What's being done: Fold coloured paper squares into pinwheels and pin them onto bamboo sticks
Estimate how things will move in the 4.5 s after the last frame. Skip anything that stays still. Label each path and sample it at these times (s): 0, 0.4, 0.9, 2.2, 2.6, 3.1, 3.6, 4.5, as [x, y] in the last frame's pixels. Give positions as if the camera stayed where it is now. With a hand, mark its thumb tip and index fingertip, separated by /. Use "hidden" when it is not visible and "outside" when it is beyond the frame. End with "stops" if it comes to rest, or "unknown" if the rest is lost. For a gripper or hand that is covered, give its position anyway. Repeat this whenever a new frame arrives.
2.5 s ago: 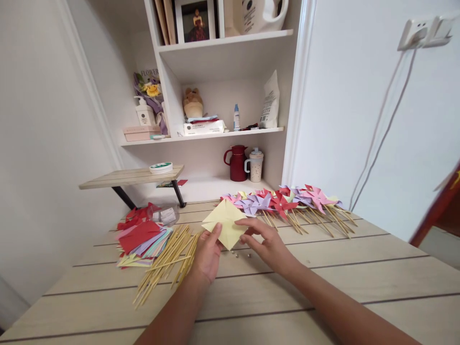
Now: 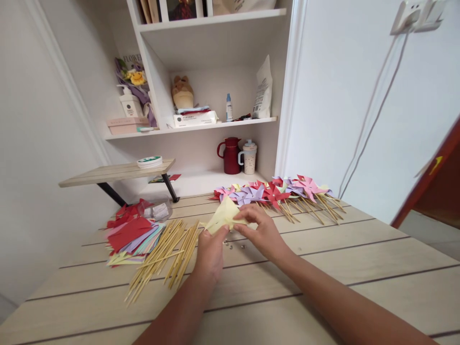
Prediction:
pale yellow pinwheel paper: [225, 216] [234, 222] [240, 220] [231, 216] [225, 214] stops
left hand: [233, 225]/[228, 214] [234, 227]/[225, 209] [238, 228]/[218, 203] [228, 221]/[228, 224] [224, 219]/[222, 222] [226, 220]/[226, 223] [229, 222]/[227, 223] [230, 222]/[229, 225]
right hand: [235, 224]/[236, 220] [237, 230]/[244, 189] [240, 220]/[240, 219] [240, 220]/[244, 196] [243, 232]/[225, 226] [234, 229]/[232, 232] [235, 224]/[239, 231] [235, 223]/[242, 230]

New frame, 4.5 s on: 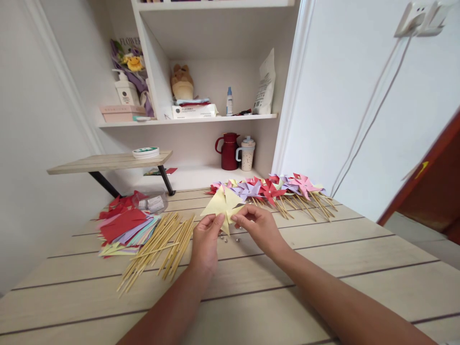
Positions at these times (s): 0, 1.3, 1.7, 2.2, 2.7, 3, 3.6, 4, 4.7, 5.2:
pale yellow pinwheel paper: [224, 207] [222, 208] [234, 210] [234, 219] [242, 202] [240, 205] [237, 210] [232, 210] [220, 209] [225, 210]
left hand: [227, 215]/[225, 218] [227, 215]/[227, 222] [228, 219]/[230, 221] [226, 219]/[232, 221] [221, 210]/[213, 201] [240, 219]/[233, 212] [233, 215]/[228, 209] [230, 214]/[226, 209] [216, 210]/[218, 210] [225, 213]/[226, 212]
right hand: [232, 216]/[238, 224] [233, 215]/[236, 217] [236, 217]/[248, 178] [235, 219]/[233, 219] [241, 208]/[238, 203] [238, 212]/[235, 207] [234, 215]/[232, 208] [237, 208]/[234, 203] [240, 218]/[226, 205] [232, 219]/[233, 225]

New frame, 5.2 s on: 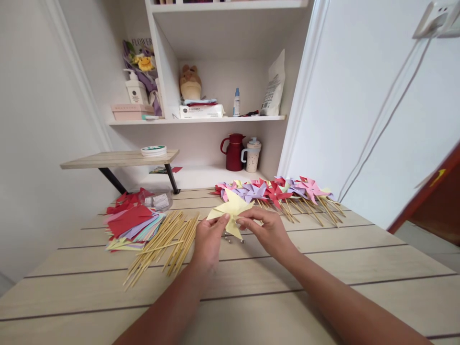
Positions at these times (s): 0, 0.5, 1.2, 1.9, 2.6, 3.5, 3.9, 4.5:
pale yellow pinwheel paper: [231, 210] [233, 211] [233, 215] [236, 217] [237, 222] [241, 219] [239, 215] [242, 220]
left hand: [231, 214]/[232, 212] [233, 215]/[231, 210] [236, 216]/[233, 213] [230, 217]/[230, 217] [233, 222]/[239, 222] [226, 212]/[228, 203] [244, 223]/[236, 209] [246, 223]/[242, 217]
right hand: [238, 220]/[239, 226] [239, 218]/[242, 230] [238, 218]/[244, 230] [247, 211]/[245, 197] [242, 218]/[238, 220] [242, 218]/[247, 223] stops

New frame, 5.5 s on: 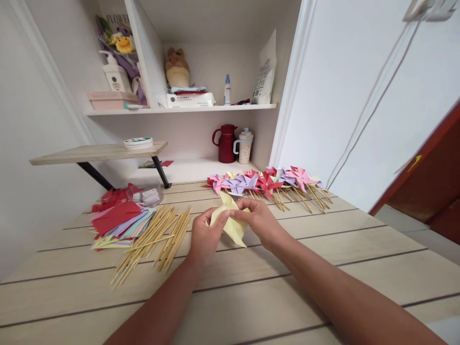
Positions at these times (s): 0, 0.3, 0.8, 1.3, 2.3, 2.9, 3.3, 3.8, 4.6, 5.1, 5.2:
pale yellow pinwheel paper: [230, 217] [229, 217] [225, 216] [225, 214] [226, 214] [229, 207] [231, 201] [230, 201] [228, 199] stops
left hand: [230, 211]/[230, 211] [235, 213]/[233, 208] [224, 212]/[223, 208] [219, 212]/[221, 208] [226, 211]/[223, 209] [208, 201]/[215, 197] [228, 210]/[231, 206] [219, 205]/[225, 206] [209, 200]/[221, 204] [209, 200]/[222, 202] [214, 201]/[223, 201]
right hand: [228, 213]/[237, 217] [231, 213]/[237, 216] [226, 219]/[230, 219] [226, 222]/[226, 219] [228, 213]/[232, 217] [234, 205]/[241, 210] [237, 200]/[243, 206] [236, 201]/[242, 208] [233, 199]/[239, 207] stops

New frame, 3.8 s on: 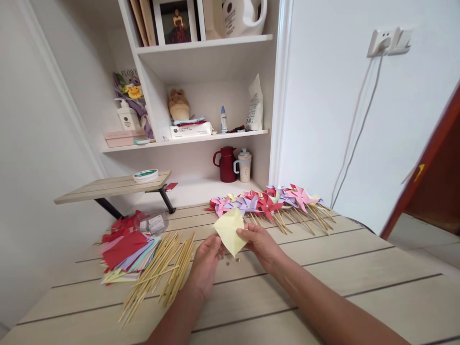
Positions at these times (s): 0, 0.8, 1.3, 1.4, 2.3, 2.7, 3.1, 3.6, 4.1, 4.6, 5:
left hand: [221, 236]/[228, 235] [212, 231]/[224, 232] [212, 230]/[224, 231] [216, 232]/[226, 230] [223, 236]/[230, 238] [229, 240]/[231, 237] [217, 234]/[223, 232] [229, 240]/[229, 235] [209, 230]/[226, 228] [227, 238]/[232, 239] [226, 236]/[230, 231]

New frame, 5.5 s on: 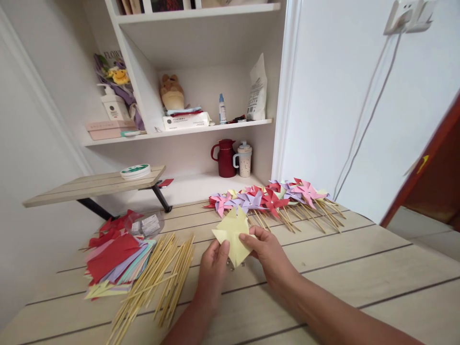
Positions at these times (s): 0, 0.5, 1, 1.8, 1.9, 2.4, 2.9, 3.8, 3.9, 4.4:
left hand: [231, 240]/[233, 234] [229, 244]/[221, 236] [222, 246]/[228, 231] [226, 245]/[234, 237] [229, 248]/[238, 240] [223, 245]/[229, 238] [230, 248]/[231, 244] [235, 249]/[232, 253] [237, 249]/[233, 254] [230, 245]/[227, 249]
right hand: [240, 234]/[247, 242] [240, 232]/[248, 241] [238, 235]/[240, 238] [235, 242]/[233, 241] [235, 241]/[233, 241] [236, 241]/[233, 240] [233, 245]/[236, 250] [232, 246]/[231, 244] stops

